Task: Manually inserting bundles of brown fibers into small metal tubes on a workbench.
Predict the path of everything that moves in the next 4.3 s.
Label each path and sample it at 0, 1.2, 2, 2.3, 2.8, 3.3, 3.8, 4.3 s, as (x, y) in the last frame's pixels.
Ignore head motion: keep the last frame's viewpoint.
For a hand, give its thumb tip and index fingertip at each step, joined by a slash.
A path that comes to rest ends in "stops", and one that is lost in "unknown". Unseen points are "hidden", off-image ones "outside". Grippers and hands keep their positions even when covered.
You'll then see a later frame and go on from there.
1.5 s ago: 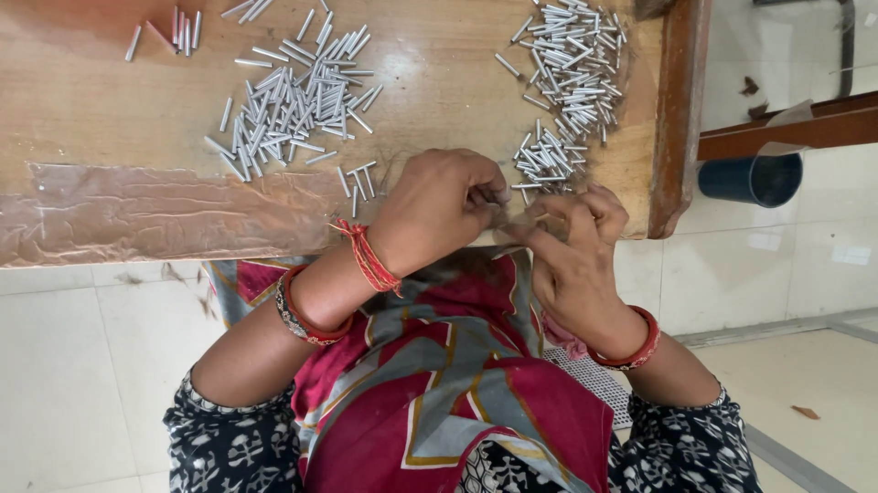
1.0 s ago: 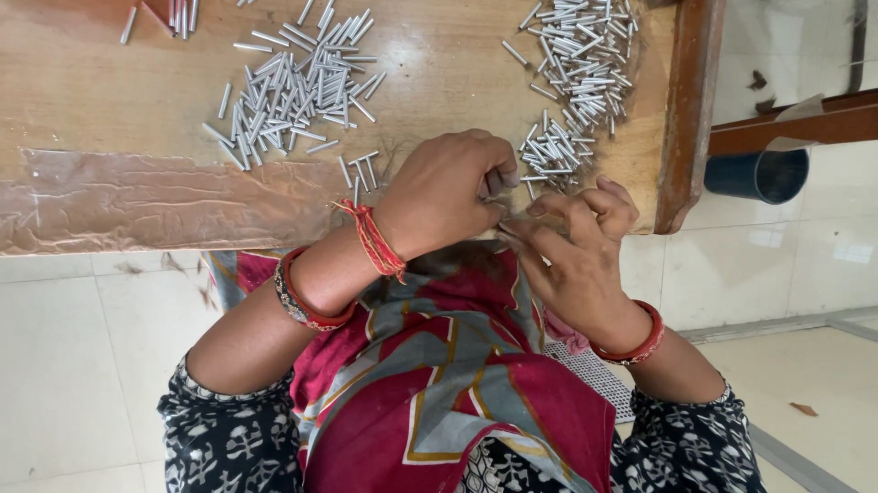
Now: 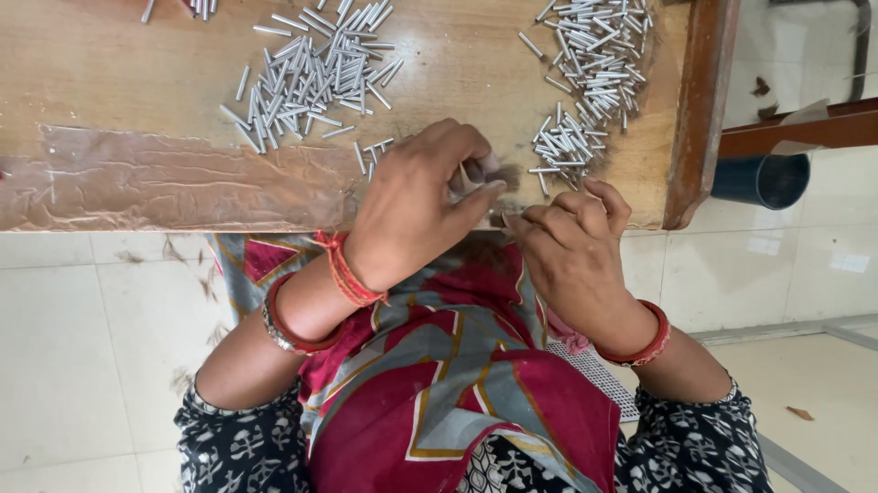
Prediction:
small silver metal tube: (366, 178) (366, 178) (434, 186) (505, 257) (516, 272) (509, 249) (509, 254) (516, 261)
left hand: (493, 190)/(481, 167) (494, 261)/(493, 257) (405, 201)/(425, 175) (492, 247)/(503, 224) (501, 253)/(500, 245) (491, 241)/(484, 221) (492, 249)/(484, 233) (495, 256)/(489, 244)
right hand: (522, 237)/(511, 219) (528, 265)/(513, 250) (533, 257)/(524, 240) (534, 272)/(532, 260) (527, 272)/(529, 259) (529, 259)/(523, 240) (517, 276)/(527, 232) (530, 273)/(525, 247)

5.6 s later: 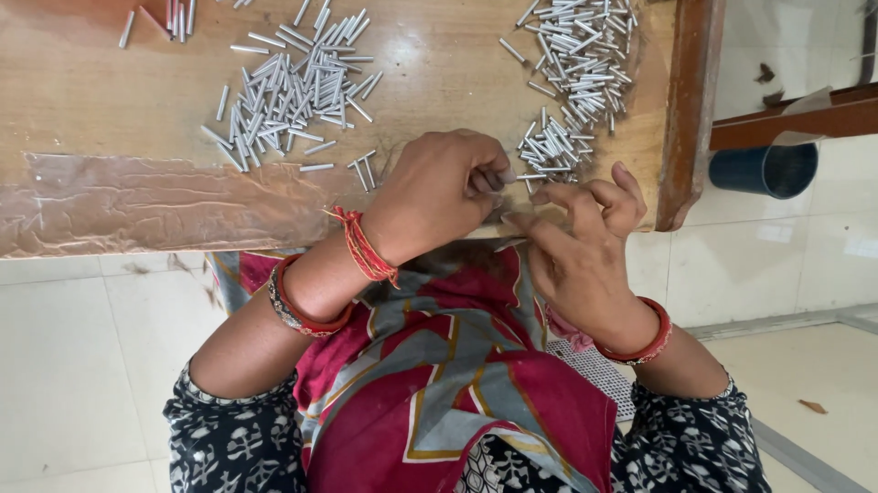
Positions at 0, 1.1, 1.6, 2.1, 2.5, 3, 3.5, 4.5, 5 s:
small silver metal tube: (361, 175) (361, 175) (361, 175) (361, 175) (401, 193) (453, 216) (506, 270) (498, 252) (504, 264)
left hand: (486, 195)/(500, 177) (465, 204)/(451, 183) (483, 254)/(476, 239) (493, 266)/(494, 261) (363, 185)/(374, 177) (434, 221)/(450, 202) (490, 253)/(486, 243) (483, 248)/(477, 234) (485, 256)/(476, 240)
right hand: (535, 237)/(512, 224) (519, 249)/(504, 230) (507, 268)/(506, 252) (514, 267)/(505, 251) (530, 257)/(522, 245) (533, 261)/(517, 251) (519, 274)/(523, 262) (520, 261)/(509, 242) (517, 271)/(507, 251)

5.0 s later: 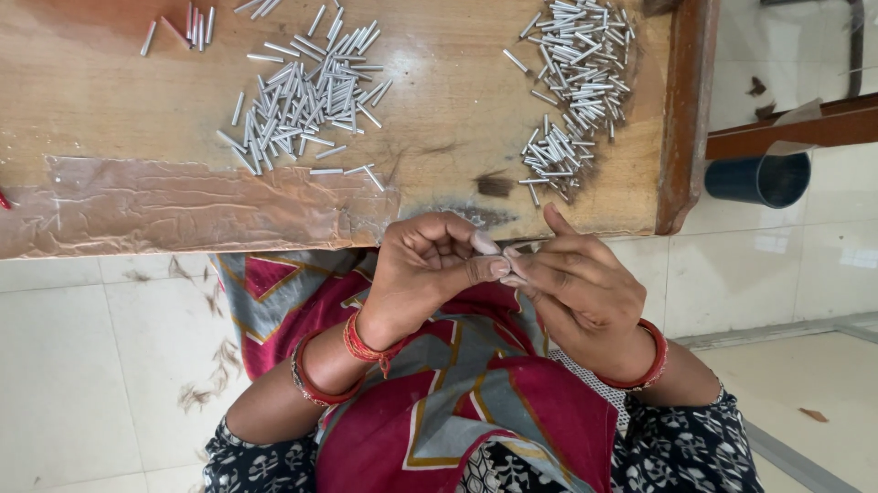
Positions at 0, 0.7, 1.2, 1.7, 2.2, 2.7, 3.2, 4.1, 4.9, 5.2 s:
left hand: (491, 263)/(482, 247) (491, 191)/(496, 176) (489, 201)/(496, 182) (499, 213)/(499, 180) (464, 214)/(448, 195) (480, 246)/(472, 229) (498, 204)/(493, 184) (479, 207)/(464, 188) (491, 271)/(489, 262) (493, 274)/(495, 270)
right hand: (521, 278)/(512, 257) (520, 245)/(521, 219) (513, 240)/(508, 226) (517, 247)/(511, 238) (516, 255)/(501, 236) (509, 251)/(504, 244) (516, 242)/(506, 225) (515, 252)/(501, 236) (505, 280)/(508, 246) (522, 276)/(509, 262)

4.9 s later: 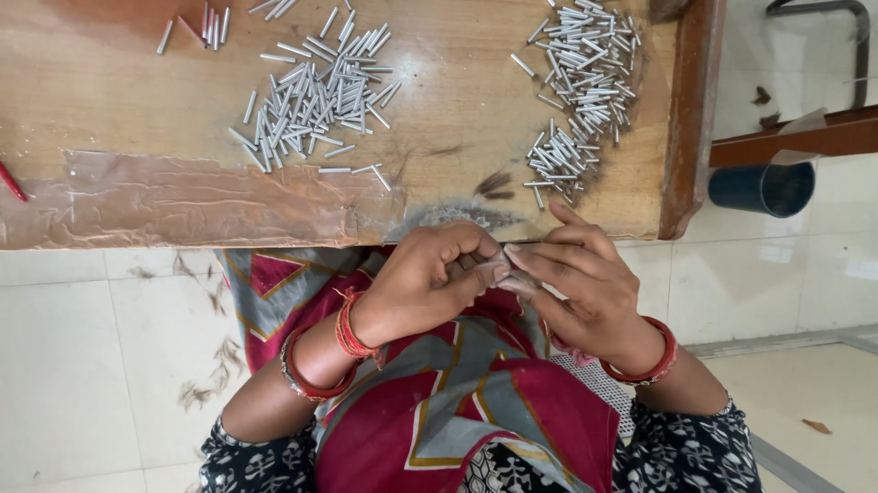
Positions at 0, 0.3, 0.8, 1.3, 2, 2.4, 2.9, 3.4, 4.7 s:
small silver metal tube: (381, 178) (381, 178) (384, 190) (497, 266) (507, 278) (504, 261) (506, 269) (503, 278) hidden
left hand: (496, 274)/(494, 265) (498, 277)/(500, 273) (363, 186)/(368, 178) (494, 266)/(501, 240) (492, 263)/(487, 252) (488, 258)/(484, 248) (491, 266)/(482, 251) (487, 274)/(479, 262) (424, 265)/(428, 237)
right hand: (510, 284)/(513, 250) (527, 280)/(514, 265) (524, 270)/(513, 259) (525, 284)/(528, 273) (520, 286)/(515, 267) (523, 270)/(515, 253) (521, 282)/(513, 258) (523, 288)/(513, 268) (534, 226)/(530, 203)

